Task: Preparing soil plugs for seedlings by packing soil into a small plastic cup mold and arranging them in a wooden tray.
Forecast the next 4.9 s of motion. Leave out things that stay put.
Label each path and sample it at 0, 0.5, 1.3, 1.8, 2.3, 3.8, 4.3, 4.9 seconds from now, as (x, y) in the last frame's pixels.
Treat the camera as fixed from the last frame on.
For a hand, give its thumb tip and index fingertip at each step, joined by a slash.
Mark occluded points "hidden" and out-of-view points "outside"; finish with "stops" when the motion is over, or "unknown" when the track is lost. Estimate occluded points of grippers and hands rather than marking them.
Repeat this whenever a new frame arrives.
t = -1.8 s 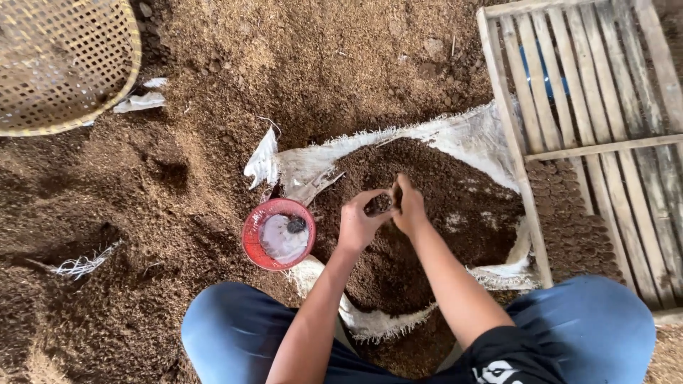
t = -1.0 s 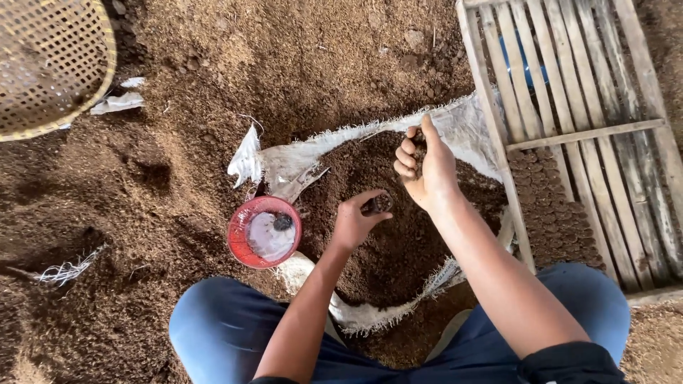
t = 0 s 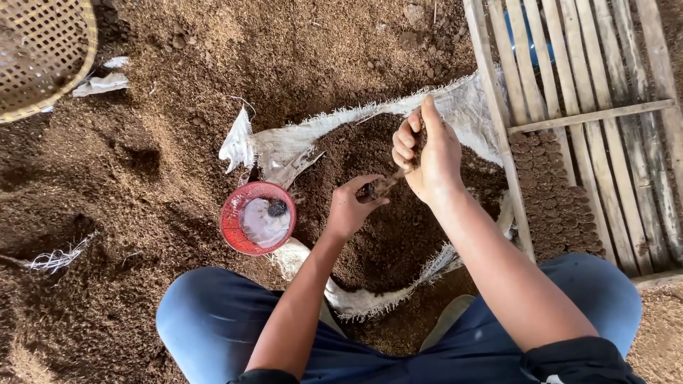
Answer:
small clear plastic soil cup: (371, 191) (370, 192) (367, 187) (366, 187) (363, 187) (362, 180) (384, 175) (592, 142)
left hand: (385, 197)/(379, 174) (388, 197)/(378, 176) (382, 193)/(369, 170) (383, 192)/(371, 170) (380, 190)/(371, 169) (374, 184)/(365, 167) (380, 185)/(365, 167) (372, 190)/(367, 171)
right hand: (432, 98)/(417, 132) (427, 101)/(416, 132) (381, 175)/(382, 169) (380, 183)/(384, 180) (362, 177)/(372, 172) (368, 178)/(371, 171) (379, 190)/(373, 166) (580, 151)/(585, 131)

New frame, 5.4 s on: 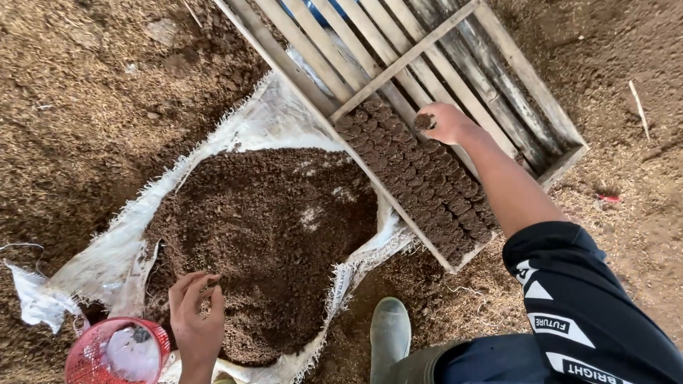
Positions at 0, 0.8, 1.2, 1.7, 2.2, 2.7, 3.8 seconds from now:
small clear plastic soil cup: (424, 122) (424, 131) (425, 133) (423, 134) (422, 135) hidden hidden
left hand: (219, 289)/(215, 278) (223, 290)/(219, 276) (224, 289)/(222, 277) (225, 290)/(224, 278) (227, 290)/(225, 279) (151, 278)/(167, 291) (178, 340)/(177, 340)
right hand: (427, 135)/(421, 120) (416, 123)/(420, 130) (418, 126)/(415, 130) (418, 127)/(413, 131) (417, 128)/(416, 132) (308, 116)/(314, 113) (181, 288)/(187, 278)

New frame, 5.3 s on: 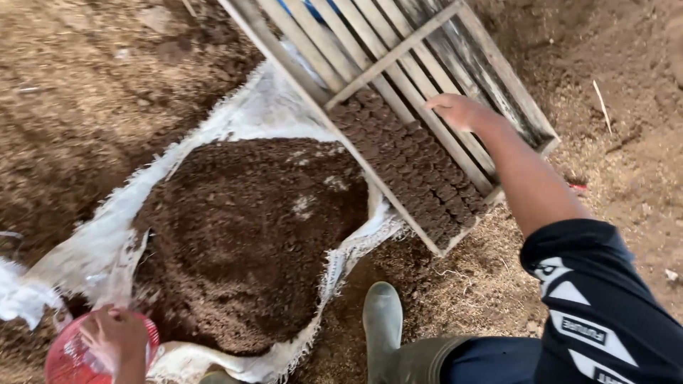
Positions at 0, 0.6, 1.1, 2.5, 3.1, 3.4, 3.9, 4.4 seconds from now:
left hand: (117, 311)/(118, 312) (139, 309)/(129, 307) (142, 313)/(133, 307) (149, 307)/(141, 303) (153, 307)/(143, 304) (151, 309)/(142, 307) (114, 357)/(96, 342) (140, 344)/(143, 338)
right hand: (436, 107)/(427, 109) (395, 116)/(392, 122) (397, 119)/(390, 123) (405, 120)/(402, 111) (403, 114)/(404, 118) (402, 125)/(400, 118) (389, 105)/(386, 121) (191, 293)/(197, 288)

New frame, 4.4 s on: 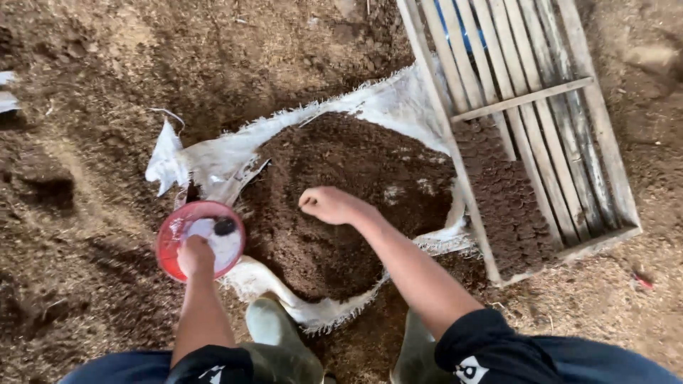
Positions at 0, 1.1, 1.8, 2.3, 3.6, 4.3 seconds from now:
small clear plastic soil cup: hidden (288, 204) (333, 200) (331, 209) (321, 192) (328, 193)
left hand: (203, 248)/(205, 245) (283, 199)/(280, 193) (322, 200)/(321, 197) (322, 205)/(321, 202) (318, 194)/(316, 197) (328, 202)/(326, 198)
right hand: (301, 207)/(300, 208) (301, 210)/(299, 201) (341, 196)/(342, 198) (331, 198)/(335, 194) (323, 191)/(333, 202) (325, 192)/(328, 189)

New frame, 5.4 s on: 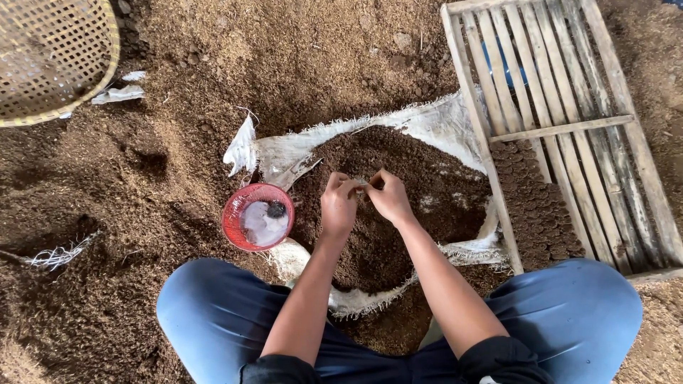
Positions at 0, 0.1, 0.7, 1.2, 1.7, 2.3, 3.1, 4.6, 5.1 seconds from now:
small clear plastic soil cup: (360, 185) (359, 184) (351, 190) (342, 191) (345, 197) stops
left hand: (352, 187)/(357, 190) (352, 188)/(358, 188) (347, 185)/(346, 181) (346, 192)/(345, 187) (346, 200)/(348, 192) (351, 202)/(351, 195) (350, 208)/(348, 201) (345, 207)/(343, 197) (351, 207)/(349, 198)
right hand: (366, 186)/(368, 189) (365, 187)/(367, 190) (355, 190)/(353, 190) (355, 221)/(354, 204) (364, 212)/(363, 196) (382, 136)/(376, 153) (388, 131)/(381, 156) (354, 195)/(361, 197) (376, 137)/(370, 159)

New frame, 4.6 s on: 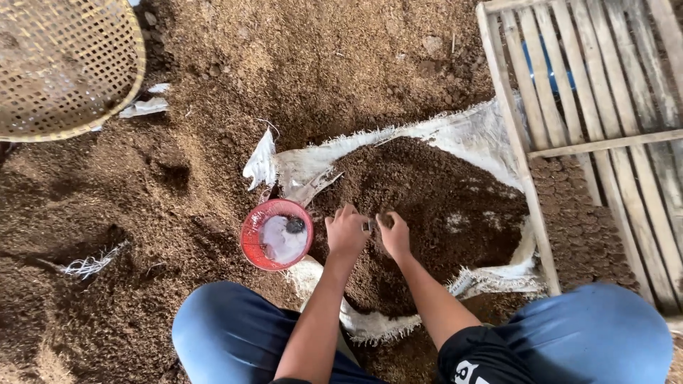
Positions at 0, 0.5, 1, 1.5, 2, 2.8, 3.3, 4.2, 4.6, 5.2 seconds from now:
left hand: (367, 233)/(365, 222) (373, 235)/(371, 225) (375, 236)/(372, 224) (373, 230)/(371, 220) (367, 224)/(364, 215) (369, 220)/(368, 216) (365, 213)/(365, 218) (367, 217)/(369, 221) (372, 219)/(374, 221) (383, 223)/(384, 221)
right hand: (377, 217)/(384, 218) (400, 172)/(393, 195) (406, 169)/(396, 196) (368, 195)/(375, 192) (374, 222)/(372, 213) (371, 223)/(376, 211) (379, 219)/(375, 212) (374, 218)/(372, 213) (383, 213)/(384, 208) (406, 225)/(408, 215)

